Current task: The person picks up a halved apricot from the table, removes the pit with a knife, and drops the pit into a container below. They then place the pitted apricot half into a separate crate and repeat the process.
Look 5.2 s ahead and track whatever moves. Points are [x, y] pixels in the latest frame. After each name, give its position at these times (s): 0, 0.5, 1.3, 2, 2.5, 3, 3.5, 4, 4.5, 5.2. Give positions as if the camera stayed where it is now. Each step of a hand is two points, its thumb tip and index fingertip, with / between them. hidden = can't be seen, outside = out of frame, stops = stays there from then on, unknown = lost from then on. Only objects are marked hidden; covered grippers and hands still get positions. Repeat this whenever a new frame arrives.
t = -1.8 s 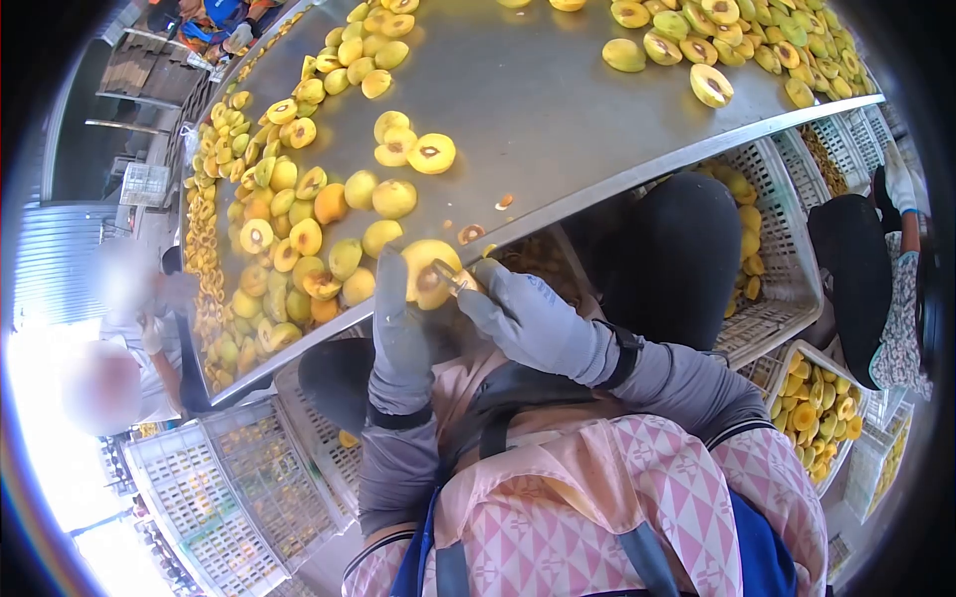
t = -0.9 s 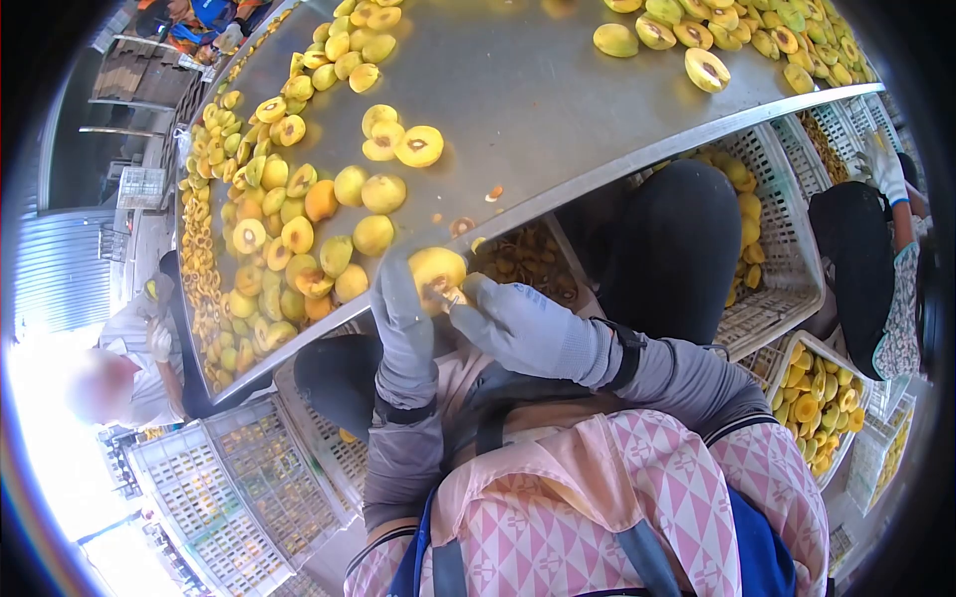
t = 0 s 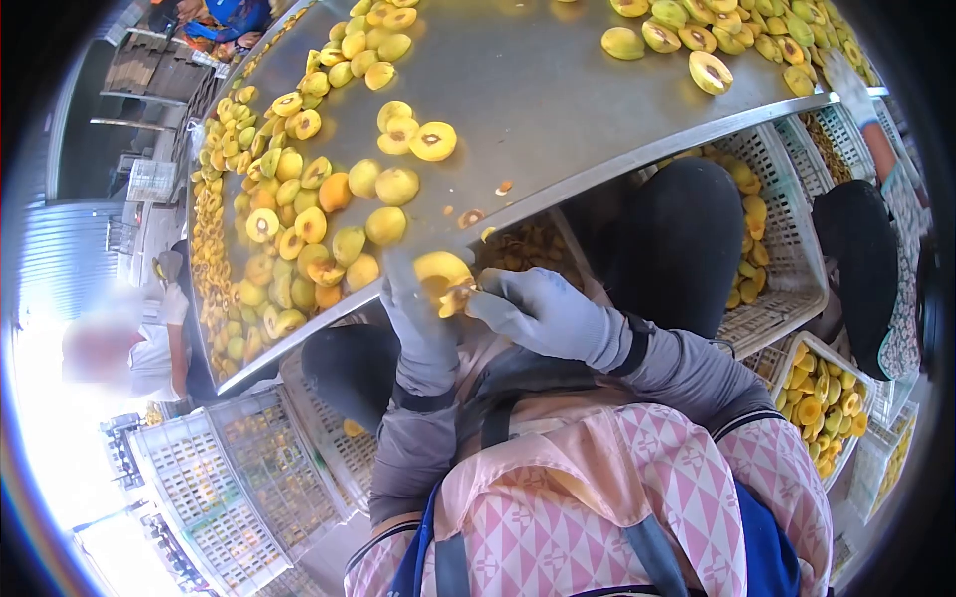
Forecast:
small pitting knife: [466, 291] [468, 323] [455, 279] [465, 265] [468, 273] [471, 278] [471, 282] [473, 282] [475, 283] [474, 291]
greenish-yellow apricot half: [348, 245] [348, 245] [393, 257] [428, 261] [439, 266] [446, 269] [448, 271] [450, 269] [451, 273] [456, 274]
left hand: [455, 269]/[438, 255] [282, 372]/[277, 362] [388, 262]/[387, 239] [444, 256]/[403, 224] [409, 269]/[418, 236] [440, 270]/[436, 254] [466, 270]/[415, 244] [463, 268]/[413, 250] [467, 268]/[421, 244] [451, 268]/[441, 238]
right hand: [476, 310]/[485, 313] [487, 334]/[494, 319] [482, 314]/[461, 291] [474, 292]/[481, 269] [482, 312]/[469, 286] [476, 314]/[467, 299] [482, 318]/[459, 296] [485, 328]/[462, 298] [499, 322]/[472, 290] [499, 327]/[474, 298]

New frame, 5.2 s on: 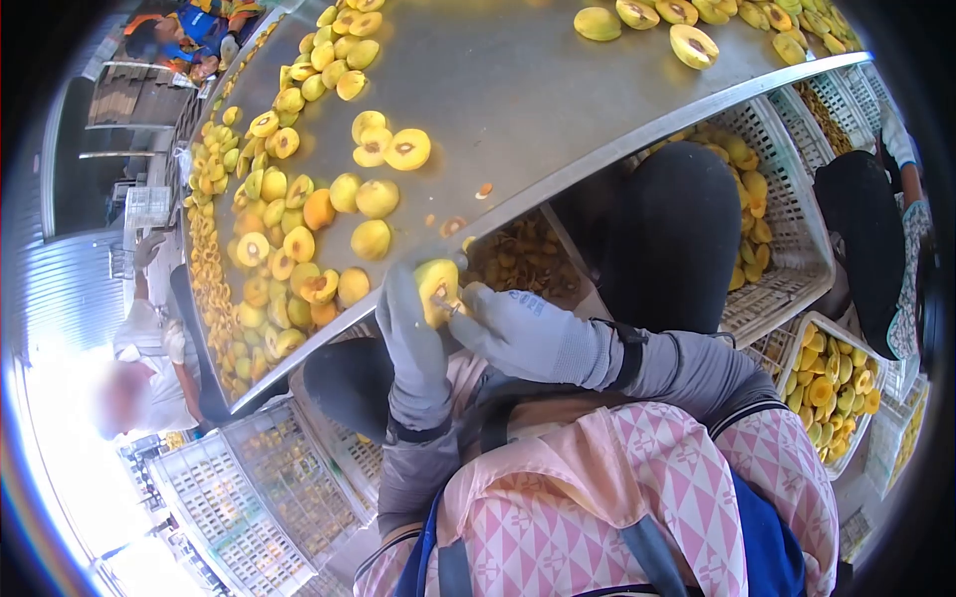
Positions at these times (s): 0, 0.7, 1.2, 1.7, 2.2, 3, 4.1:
left hand: [428, 287]/[417, 256] [405, 287]/[429, 263] [414, 287]/[427, 256] [406, 294]/[431, 265] [412, 292]/[428, 272] [399, 279]/[438, 273] [292, 397]/[284, 386]
right hand: [484, 341]/[456, 315] [463, 341]/[450, 317] [460, 324]/[461, 314] [445, 323]/[446, 340] [453, 331]/[465, 318] [464, 339]/[469, 318] [471, 345]/[465, 309]

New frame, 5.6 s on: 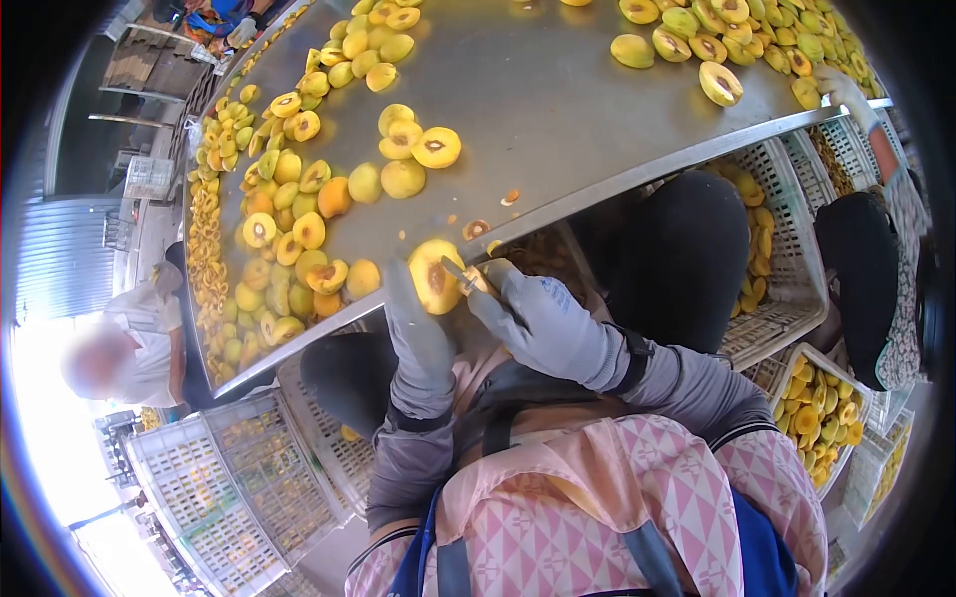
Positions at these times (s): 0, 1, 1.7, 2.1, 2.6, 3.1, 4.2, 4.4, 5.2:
small pitting knife: [468, 278] [475, 305] [476, 314] [493, 330] [480, 333] [483, 320] [492, 295] [496, 303] [488, 321]
yellow apricot half: [436, 276] [455, 287] [462, 287] [473, 287] [379, 341] hidden hidden hidden hidden
yellow apricot half: [366, 182] [366, 182] [366, 182] [366, 182] [366, 182] [366, 182] [430, 268] [443, 276] [442, 286]
left hand: [432, 274]/[422, 256] [418, 266]/[449, 255] [435, 269]/[459, 263] [449, 268]/[476, 258] [391, 339]/[363, 315] [320, 287]/[310, 270] [453, 280]/[434, 250] [463, 285]/[444, 258] [403, 275]/[453, 257]
right hand: [478, 305]/[490, 292] [490, 329]/[491, 314] [488, 332]/[497, 321] [490, 321]/[482, 349] [489, 355]/[471, 337] [494, 336]/[498, 312] [496, 318]/[502, 277] [504, 319]/[505, 283] [491, 353]/[496, 320]

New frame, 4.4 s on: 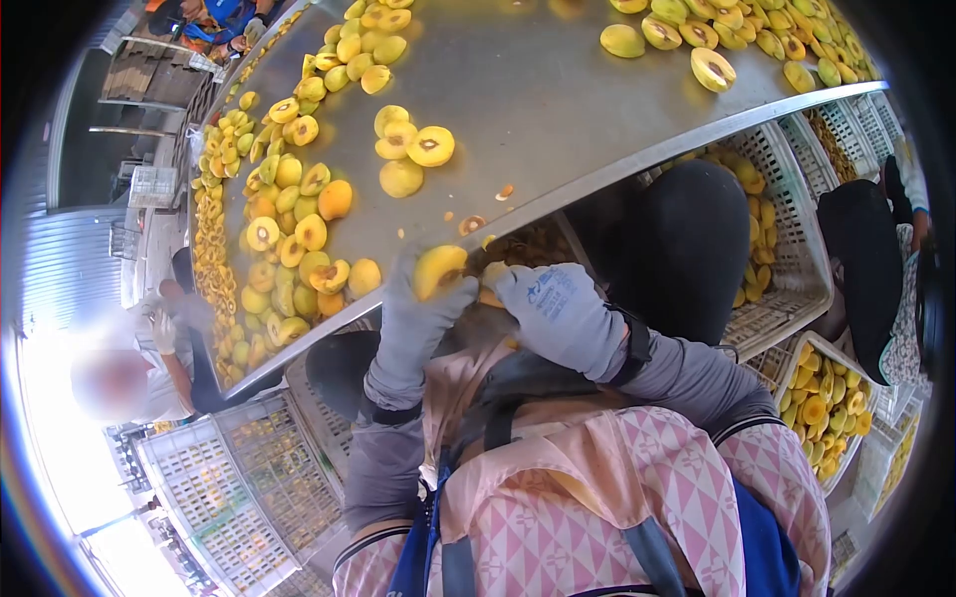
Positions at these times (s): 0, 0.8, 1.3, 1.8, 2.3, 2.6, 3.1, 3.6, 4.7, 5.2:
small pitting knife: [490, 297] [479, 314] [480, 283] [482, 298] [483, 303] [478, 317] [476, 313] [498, 338] [489, 330] [449, 291]
yellow apricot half: [439, 272] [439, 281] [450, 278] [460, 284] [464, 285] [470, 290] [471, 286] [477, 294] hidden hidden
yellow apricot half: [311, 233] [311, 233] [311, 233] [311, 233] [311, 233] [311, 233] [311, 233] [311, 233] [311, 233] [360, 236]
left hand: [458, 280]/[439, 255] [396, 272]/[446, 253] [427, 285]/[439, 243] [454, 281]/[433, 261] [417, 272]/[458, 263] [441, 269]/[472, 262] [442, 265]/[468, 259] [452, 282]/[468, 268] [291, 259]/[275, 247] [366, 236]/[359, 218]
right hand: [499, 313]/[499, 276] [482, 345]/[487, 313] [480, 307]/[492, 281] [492, 329]/[490, 306] [478, 321]/[469, 318] [476, 336]/[468, 331] [472, 327]/[470, 345] [487, 321]/[484, 353] [502, 352]/[499, 320] [475, 320]/[448, 302]

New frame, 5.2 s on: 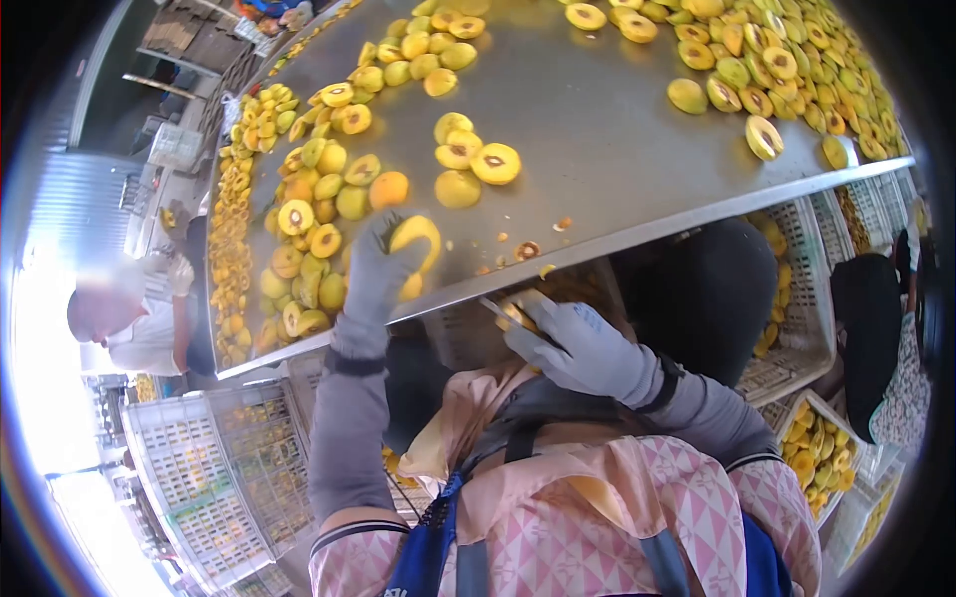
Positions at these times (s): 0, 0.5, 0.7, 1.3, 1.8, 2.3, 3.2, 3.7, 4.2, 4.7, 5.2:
small pitting knife: [512, 315] [520, 311] [525, 326] [543, 325] [518, 353] [529, 327] [541, 298] [537, 317] [532, 326] stops
yellow apricot half: [415, 242] [495, 295] [496, 300] [496, 293] hidden hidden hidden hidden hidden hidden hidden
orange apricot half: [388, 190] [388, 190] [388, 190] [388, 190] [388, 190] [395, 182] [506, 281] [505, 297] [528, 302] stops
left hand: [428, 244]/[421, 223] [463, 283]/[482, 262] [485, 304]/[474, 263] [491, 286]/[470, 257] [302, 333]/[293, 316] [411, 182]/[396, 170] [508, 291]/[477, 254] [502, 281]/[487, 264] [507, 274]/[522, 272] [507, 276]/[523, 277] [514, 284]/[524, 272]
right hand: [531, 347]/[511, 327] [531, 341]/[538, 328] [536, 352]/[542, 334] [549, 354]/[545, 338] [531, 372]/[535, 348] [536, 348]/[536, 323] [545, 334]/[552, 318] [550, 351]/[540, 331] [543, 350]/[545, 341] [549, 350]/[550, 334] [538, 349]/[536, 342]

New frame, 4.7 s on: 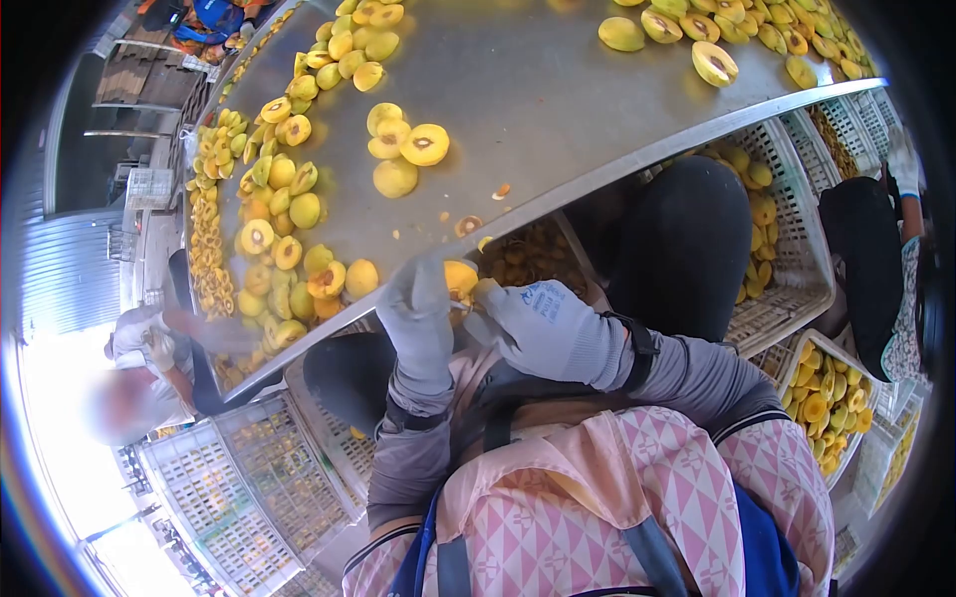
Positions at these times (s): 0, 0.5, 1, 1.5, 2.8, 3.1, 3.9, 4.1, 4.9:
small pitting knife: [469, 304] [468, 309] [473, 314] [494, 341] [471, 319] [434, 284] [461, 288] [462, 290] [469, 300]
orange-yellow apricot half: [326, 279] [326, 279] [326, 279] [326, 279] [326, 280] [374, 282] [433, 290] [434, 289] [443, 288]
left hand: [428, 259]/[451, 256] [438, 265]/[453, 250] [440, 269]/[460, 257] [430, 272]/[460, 266] [329, 278]/[309, 265] [372, 286]/[364, 258] [440, 283]/[408, 260] [424, 286]/[405, 270] [438, 282]/[423, 263]
right hand: [488, 326]/[487, 309] [477, 327]/[479, 319] [471, 322]/[484, 337] [475, 317]/[501, 356] [479, 336]/[486, 311] [429, 305]/[442, 303] [468, 312]/[479, 302] [470, 318]/[481, 305] [473, 326]/[486, 310]

